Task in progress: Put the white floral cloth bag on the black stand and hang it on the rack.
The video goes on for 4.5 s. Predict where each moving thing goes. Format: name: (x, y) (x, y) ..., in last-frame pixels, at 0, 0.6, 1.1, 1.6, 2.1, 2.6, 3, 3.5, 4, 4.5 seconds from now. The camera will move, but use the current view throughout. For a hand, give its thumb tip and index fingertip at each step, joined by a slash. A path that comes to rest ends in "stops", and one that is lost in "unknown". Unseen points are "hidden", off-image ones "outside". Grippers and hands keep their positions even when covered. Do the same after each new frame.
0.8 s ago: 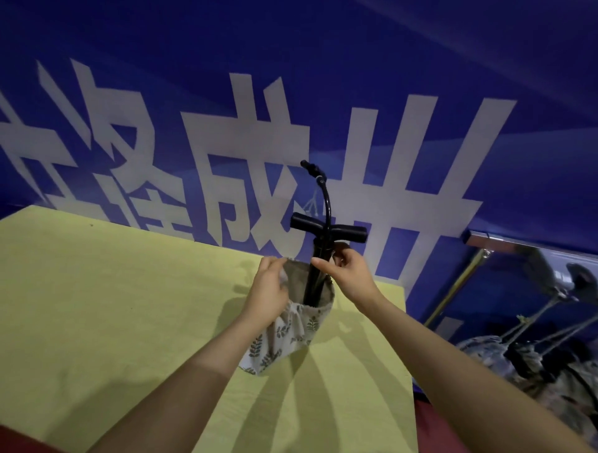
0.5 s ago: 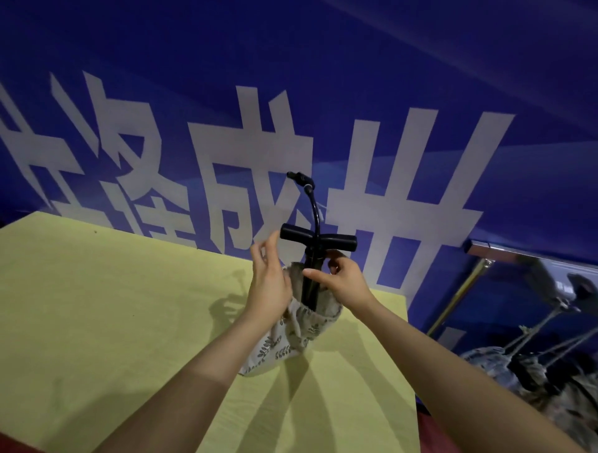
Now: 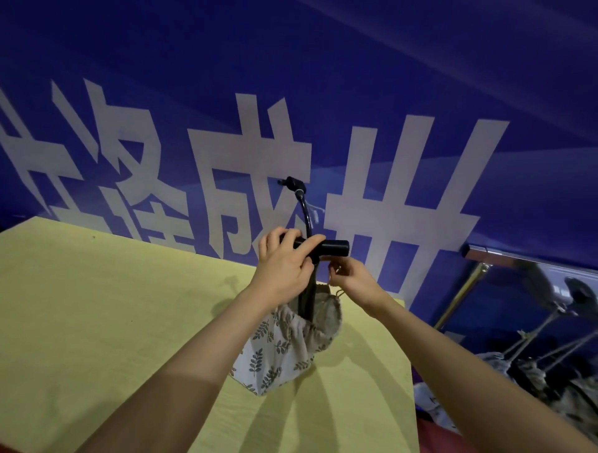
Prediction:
white floral drawstring bag: (283, 346) (289, 309) (297, 303) (304, 286) (373, 345) outside outside outside outside outside
black hand pump with T-handle: (311, 252) (312, 260) (307, 254) (310, 265) (359, 292) (531, 374) outside outside outside outside
left hand: (307, 252)/(320, 231) (326, 261)/(319, 252) (326, 245)/(311, 240) (335, 250)/(315, 220) (399, 240)/(372, 236) (552, 334)/(517, 335) outside outside outside outside
right hand: (327, 277)/(316, 259) (367, 188)/(353, 169) (346, 143)/(352, 180) (332, 132)/(348, 175) (388, 128)/(399, 178) outside outside outside outside outside

